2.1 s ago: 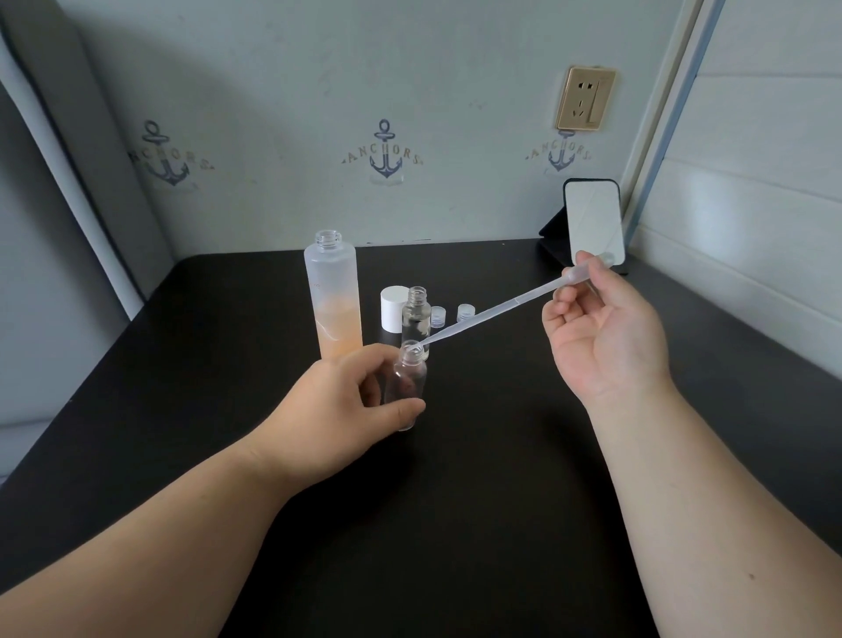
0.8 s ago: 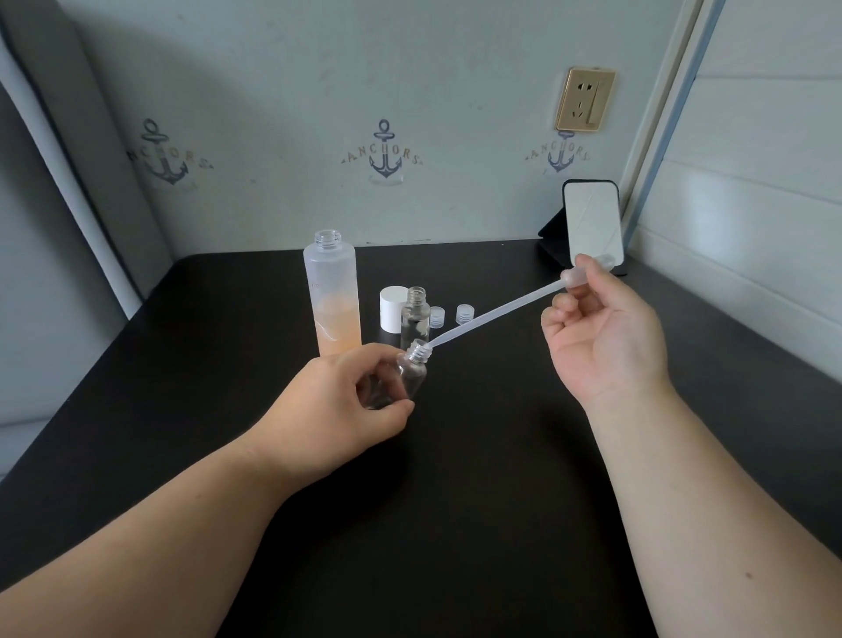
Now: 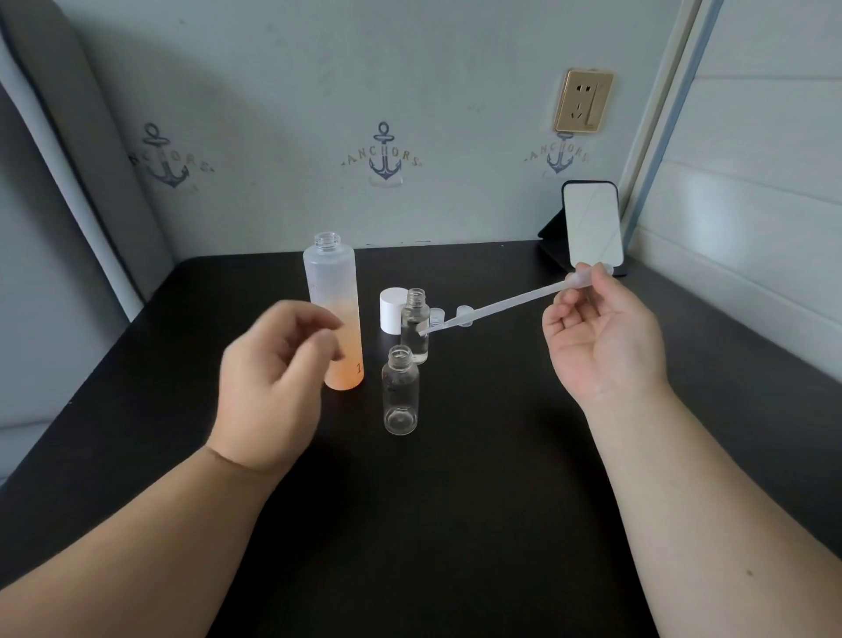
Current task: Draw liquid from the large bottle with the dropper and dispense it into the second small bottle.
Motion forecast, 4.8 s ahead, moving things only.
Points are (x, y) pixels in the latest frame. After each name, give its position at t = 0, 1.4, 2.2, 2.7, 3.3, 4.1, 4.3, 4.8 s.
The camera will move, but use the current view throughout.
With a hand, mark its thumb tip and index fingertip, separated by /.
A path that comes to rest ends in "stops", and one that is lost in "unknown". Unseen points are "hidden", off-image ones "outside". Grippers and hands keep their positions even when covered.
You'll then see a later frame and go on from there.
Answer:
translucent plastic dropper: (513, 301) (510, 279) (447, 318) (457, 305) (488, 288) (509, 281) (508, 302) (504, 307)
large frosted orange-gradient bottle: (334, 312) (358, 322) (379, 337) (376, 334) (371, 330) (348, 312) (344, 315) (337, 312)
left hand: (325, 339)/(340, 321) (351, 353)/(352, 301) (368, 363)/(367, 311) (362, 364)/(357, 308) (358, 361)/(350, 304) (370, 343)/(352, 308) (366, 343)/(341, 308) (365, 335)/(333, 301)
right hand: (582, 271)/(570, 266) (577, 266)/(575, 264) (503, 297)/(499, 288) (513, 288)/(504, 283) (550, 269)/(543, 271) (580, 269)/(577, 269) (573, 272)/(570, 273) (567, 272)/(561, 271)

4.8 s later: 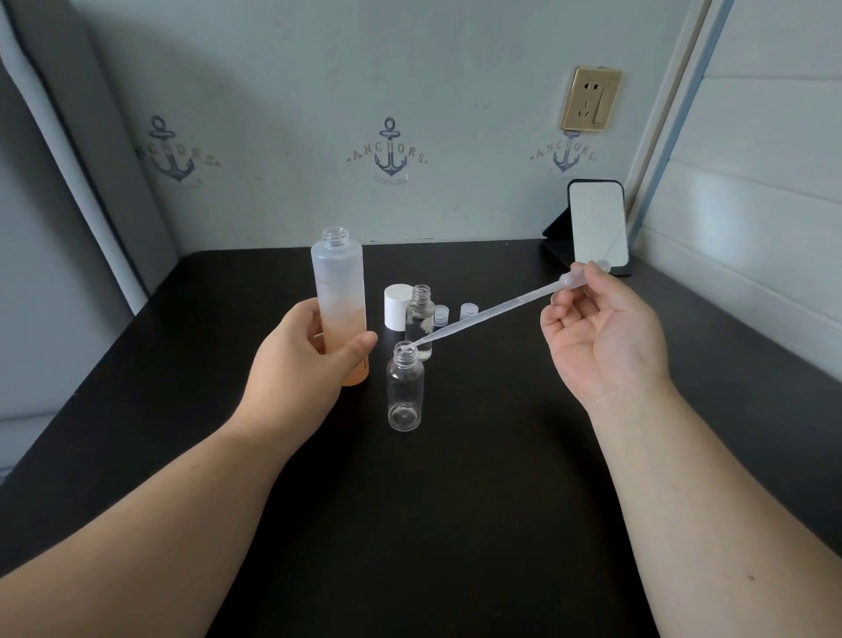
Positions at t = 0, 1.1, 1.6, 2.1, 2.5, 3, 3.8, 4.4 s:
translucent plastic dropper: (509, 305) (512, 302) (514, 306) (515, 305) (516, 302) (512, 296) (508, 301) (509, 265)
large frosted orange-gradient bottle: (342, 308) (341, 307) (341, 307) (341, 307) (341, 307) (341, 307) (341, 307) (364, 309)
left hand: (370, 331)/(339, 296) (420, 408)/(408, 391) (415, 408)/(404, 390) (414, 407)/(410, 381) (415, 407)/(416, 376) (426, 415)/(406, 393) (359, 333)/(315, 289) (375, 345)/(370, 303)

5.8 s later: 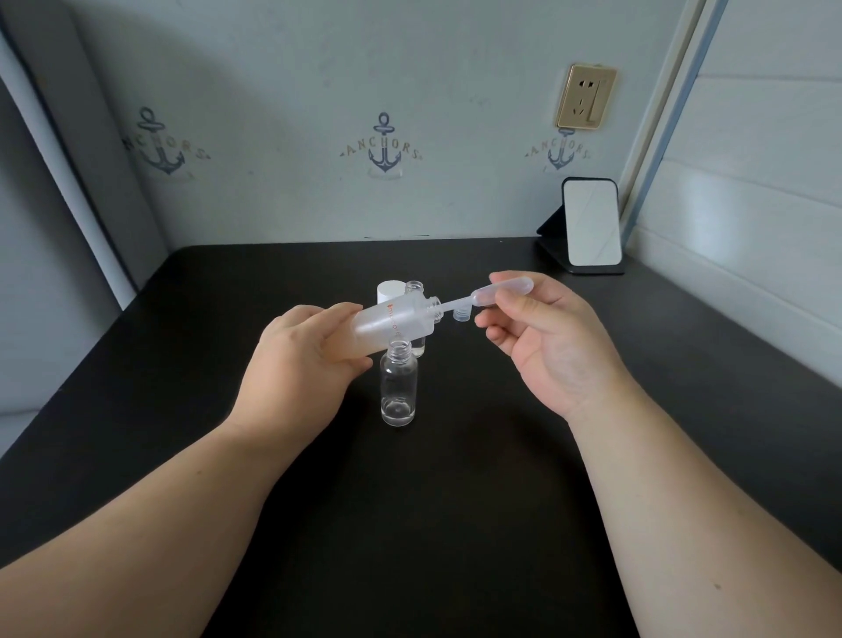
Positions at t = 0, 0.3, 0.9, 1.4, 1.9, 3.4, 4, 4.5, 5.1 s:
translucent plastic dropper: (442, 309) (458, 296) (504, 266) (510, 284) (504, 304) (507, 301) (507, 300) (509, 285) (507, 280)
large frosted orange-gradient bottle: (376, 329) (374, 326) (352, 302) (338, 299) stops
small clear bottle: (399, 384) (399, 384) (399, 384) (399, 384) (399, 384) (388, 368) (387, 368) (394, 373) (395, 376)
left hand: (365, 357)/(360, 308) (358, 355)/(355, 305) (350, 334)/(339, 289) (356, 325)/(346, 297) (358, 321)/(338, 301) (397, 394)/(399, 363) (398, 392)/(400, 362) (410, 400)/(402, 369) (318, 314)/(317, 300)
right hand: (496, 294)/(492, 280) (516, 279)/(510, 272) (580, 264)/(570, 260) (581, 270)/(572, 262) (568, 271)/(559, 265) (573, 265)/(567, 260) (569, 265)/(572, 266) (577, 267)/(570, 262) (575, 268)/(565, 265)

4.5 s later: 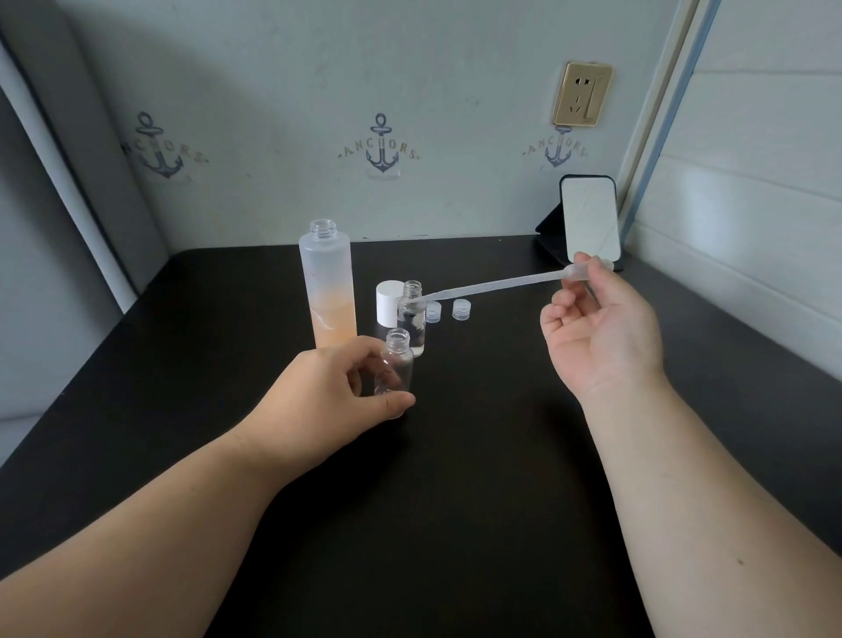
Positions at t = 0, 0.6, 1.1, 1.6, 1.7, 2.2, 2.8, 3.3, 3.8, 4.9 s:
translucent plastic dropper: (507, 283) (504, 278) (493, 271) (503, 261) (503, 265) (469, 290) (429, 310) (451, 299) (472, 286) (502, 296)
large frosted orange-gradient bottle: (330, 300) (330, 300) (333, 301) (349, 301) (352, 304) (369, 322) (374, 326) (372, 325) (366, 322) (325, 299)
left hand: (409, 399)/(401, 368) (317, 315)/(315, 301) (353, 329)/(331, 291) (354, 338)/(355, 293) (350, 340)/(352, 290) (350, 354)/(348, 298) (355, 355)/(352, 299) (352, 356)/(350, 299) (347, 352)/(343, 296) (355, 323)/(318, 290)
right hand: (574, 264)/(567, 260) (572, 265)/(563, 263) (564, 264)/(556, 264) (575, 259)/(565, 258) (576, 259)/(569, 258) (524, 274)/(523, 262) (485, 295)/(473, 285) (511, 276)/(497, 273) (536, 264)/(522, 265) (570, 264)/(557, 266)

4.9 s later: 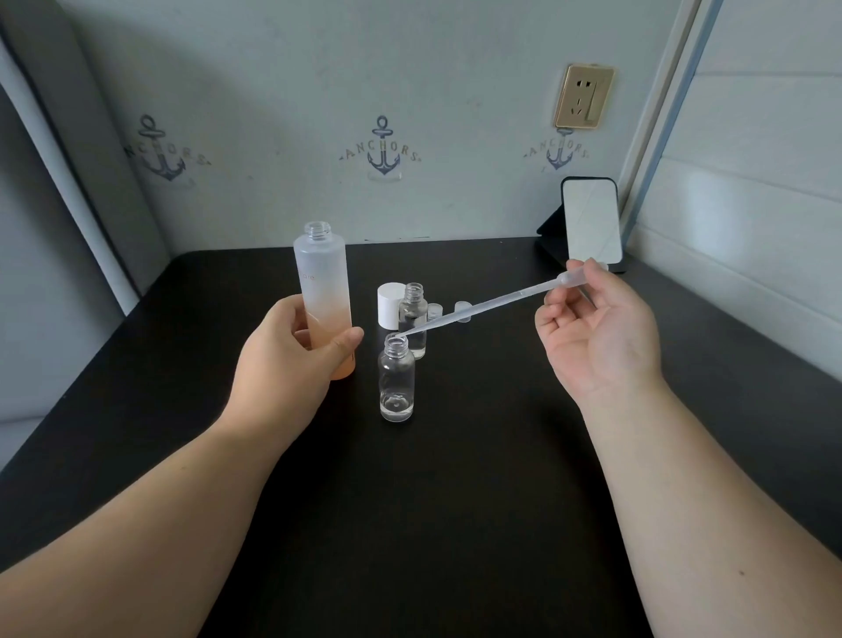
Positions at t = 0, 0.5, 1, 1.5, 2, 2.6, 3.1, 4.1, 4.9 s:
translucent plastic dropper: (504, 299) (505, 299) (503, 299) (509, 300) (506, 298) (506, 300) (506, 293) (501, 290) (502, 261)
large frosted orange-gradient bottle: (326, 301) (326, 302) (326, 302) (326, 302) (326, 302) (326, 302) (326, 302) (326, 302) (351, 303)
left hand: (357, 325)/(320, 293) (309, 327)/(311, 310) (416, 405)/(400, 356) (393, 398)/(403, 366) (395, 399)/(400, 365) (397, 398)/(401, 365) (405, 397)/(404, 367) (327, 326)/(295, 280) (362, 336)/(355, 294)

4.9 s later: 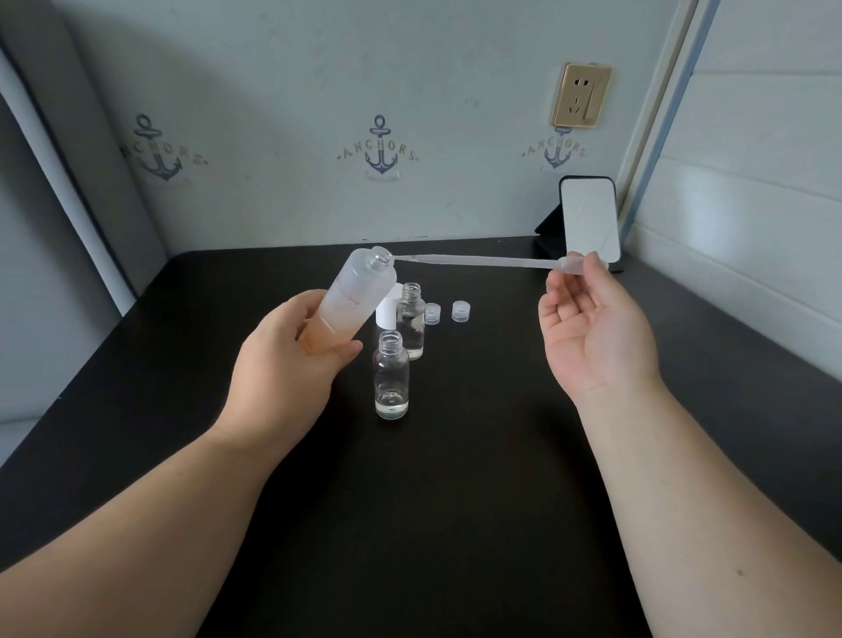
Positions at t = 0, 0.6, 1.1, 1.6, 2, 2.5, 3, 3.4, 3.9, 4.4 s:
translucent plastic dropper: (500, 260) (493, 275) (461, 291) (436, 305) (452, 297) (486, 282) (500, 277) (499, 296) stops
large frosted orange-gradient bottle: (347, 304) (352, 313) (366, 324) (368, 326) (367, 325) (358, 321) (341, 301) (326, 302) stops
left hand: (360, 336)/(351, 294) (340, 346)/(336, 299) (348, 355)/(347, 305) (348, 356)/(345, 302) (347, 356)/(344, 303) (341, 350)/(333, 297) (350, 333)/(335, 294) (350, 325)/(324, 299) (345, 332)/(314, 293) (327, 354)/(345, 330)
right hand: (576, 259)/(565, 262) (566, 265)/(562, 262) (515, 278)/(512, 267) (498, 290)/(485, 282) (510, 279)/(497, 278) (554, 262)/(535, 272) (576, 268)/(561, 271) (568, 268)/(561, 277) stops

